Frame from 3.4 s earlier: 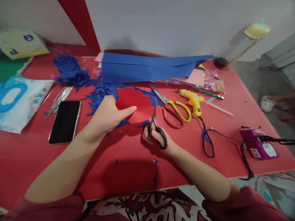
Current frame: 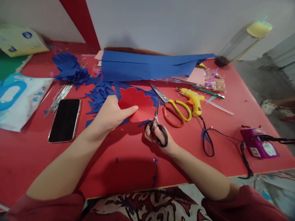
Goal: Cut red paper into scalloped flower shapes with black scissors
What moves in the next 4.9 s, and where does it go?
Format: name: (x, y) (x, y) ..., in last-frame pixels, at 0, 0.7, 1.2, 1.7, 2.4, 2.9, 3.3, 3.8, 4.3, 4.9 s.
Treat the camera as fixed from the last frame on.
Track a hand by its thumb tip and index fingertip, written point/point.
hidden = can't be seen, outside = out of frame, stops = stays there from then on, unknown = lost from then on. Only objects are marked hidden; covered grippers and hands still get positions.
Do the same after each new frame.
red scalloped paper shape with blue paper backing: (137, 105) (130, 106) (124, 107) (124, 109) (120, 112) (121, 112) (122, 115) (121, 114) (132, 114) (144, 113)
black-handled scissors: (156, 120) (151, 124) (145, 129) (144, 130) (142, 135) (142, 137) (142, 138) (142, 138) (143, 132) (169, 115)
right hand: (154, 127)/(150, 137) (150, 133)/(150, 142) (147, 139)/(148, 149) (146, 140)/(149, 151) (144, 144)/(151, 152) (143, 147)/(151, 152) (143, 150)/(149, 155) (143, 149)/(151, 154) (144, 143)/(146, 153) (152, 120)/(158, 127)

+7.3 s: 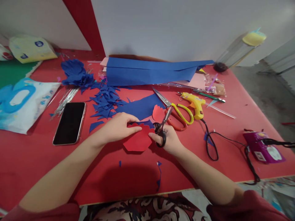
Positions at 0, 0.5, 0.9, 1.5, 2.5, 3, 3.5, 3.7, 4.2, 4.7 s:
red scalloped paper shape with blue paper backing: (139, 138) (150, 117) (148, 119) (140, 111) (132, 110) (133, 114) (133, 116) (132, 117) (132, 115) (138, 113)
black-handled scissors: (162, 126) (179, 120) (176, 121) (173, 117) (151, 131) (150, 134) (149, 134) (149, 135) (150, 133) (155, 131)
left hand: (141, 127)/(138, 130) (151, 125)/(148, 129) (154, 124)/(152, 138) (140, 116)/(134, 131) (131, 116)/(121, 127) (132, 121)/(118, 131) (131, 124)/(117, 135) (130, 123)/(115, 136) (132, 121)/(115, 134) (137, 120)/(127, 128)
right hand: (148, 134)/(159, 137) (161, 121)/(169, 129) (159, 123)/(164, 131) (157, 122)/(159, 128) (152, 141)/(154, 150) (154, 146)/(151, 152) (152, 146)/(151, 151) (152, 146)/(152, 152) (153, 143)/(153, 151) (162, 140)/(149, 150)

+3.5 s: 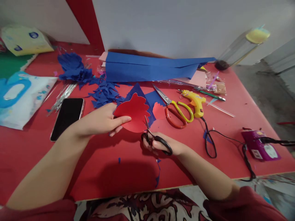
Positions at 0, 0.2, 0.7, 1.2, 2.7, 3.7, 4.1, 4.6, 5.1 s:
red scalloped paper shape with blue paper backing: (133, 113) (132, 113) (133, 111) (139, 109) (141, 108) (148, 118) (147, 120) (133, 105) (131, 110)
black-handled scissors: (149, 131) (149, 132) (150, 130) (155, 128) (160, 121) (171, 119) (169, 119) (155, 122) (152, 125)
left hand: (131, 121)/(116, 132) (130, 120)/(115, 132) (132, 118)/(115, 131) (137, 117)/(127, 125) (142, 114)/(137, 131) (148, 122)/(147, 129) (146, 121)/(130, 125) (133, 107)/(126, 115) (128, 112)/(125, 116)
right hand: (152, 143)/(150, 149) (152, 143)/(152, 149) (153, 140)/(153, 148) (163, 137)/(149, 147) (162, 129)/(149, 137) (154, 124)/(159, 132) (153, 126)/(157, 132) (150, 129)/(145, 136) (152, 133)/(148, 145)

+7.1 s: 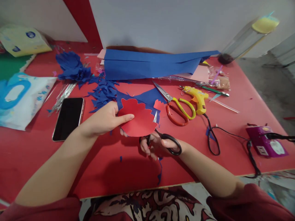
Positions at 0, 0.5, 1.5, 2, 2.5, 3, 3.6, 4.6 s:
red scalloped paper shape with blue paper backing: (136, 117) (137, 116) (143, 114) (143, 114) (143, 114) (142, 113) (137, 112) (132, 116)
black-handled scissors: (154, 130) (155, 128) (161, 125) (161, 124) (161, 124) (160, 124) (157, 123) (154, 125)
left hand: (135, 118)/(134, 119) (137, 117)/(132, 123) (144, 117)/(140, 122) (144, 115)/(141, 125) (143, 115)/(141, 125) (143, 114)/(141, 124) (137, 113)/(135, 115) (132, 117)/(133, 119)
right hand: (162, 143)/(147, 150) (162, 134)/(151, 148) (167, 126)/(155, 143) (166, 124)/(155, 140) (165, 124)/(155, 141) (163, 127)/(157, 141) (157, 130)/(158, 143) (157, 130)/(153, 145)

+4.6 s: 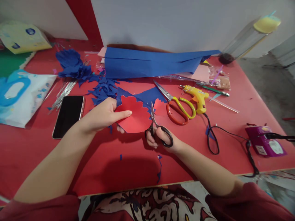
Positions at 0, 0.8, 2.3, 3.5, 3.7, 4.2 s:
red scalloped paper shape with blue paper backing: (133, 114) (127, 115) (125, 120) (147, 120) (148, 120) (148, 122)
black-handled scissors: (154, 123) (151, 125) (150, 127) (173, 118) stops
left hand: (132, 115)/(133, 117) (129, 117)/(128, 118) (125, 120)/(112, 127) (139, 111)/(138, 109) (152, 122)/(146, 125) (147, 119)/(142, 126)
right hand: (157, 128)/(153, 143) (153, 134)/(155, 146) (152, 135)/(154, 148) (152, 123)/(163, 133) (154, 123)/(164, 133) (155, 122)/(162, 131)

